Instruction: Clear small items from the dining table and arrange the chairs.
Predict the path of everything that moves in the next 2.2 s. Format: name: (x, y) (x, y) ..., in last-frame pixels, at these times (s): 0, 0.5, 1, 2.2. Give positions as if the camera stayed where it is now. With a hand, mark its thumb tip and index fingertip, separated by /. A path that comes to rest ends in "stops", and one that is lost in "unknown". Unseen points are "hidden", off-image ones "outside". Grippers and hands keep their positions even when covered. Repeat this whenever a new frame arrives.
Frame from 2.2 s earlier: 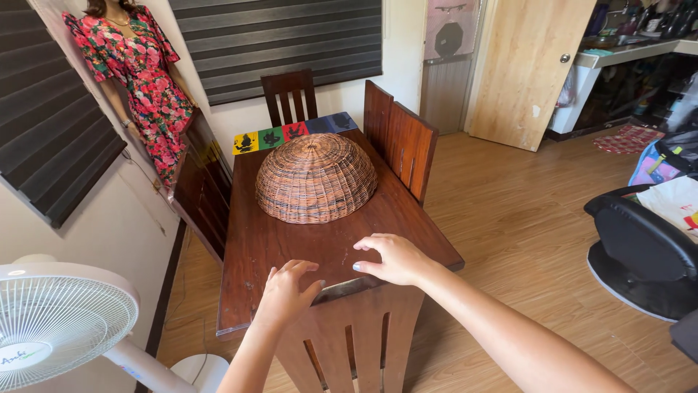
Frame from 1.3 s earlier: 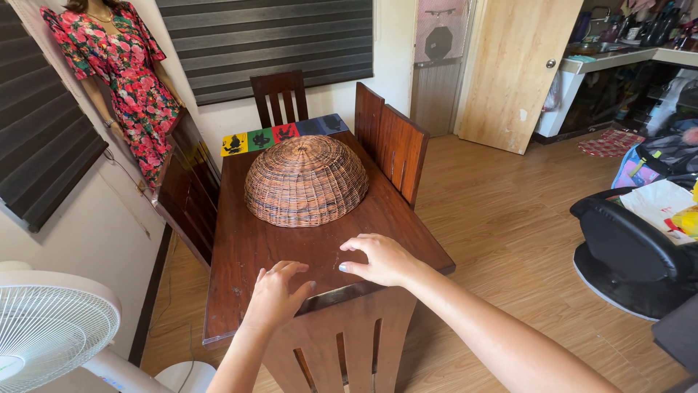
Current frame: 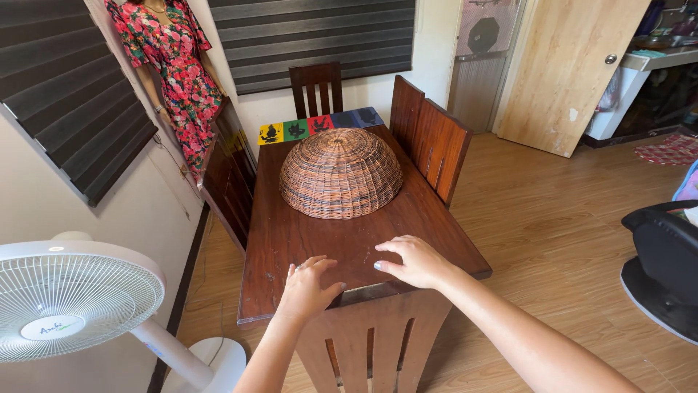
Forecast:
left hand: (339, 287)/(332, 263) (341, 287)/(330, 265) (341, 287)/(331, 267) (347, 272)/(341, 261)

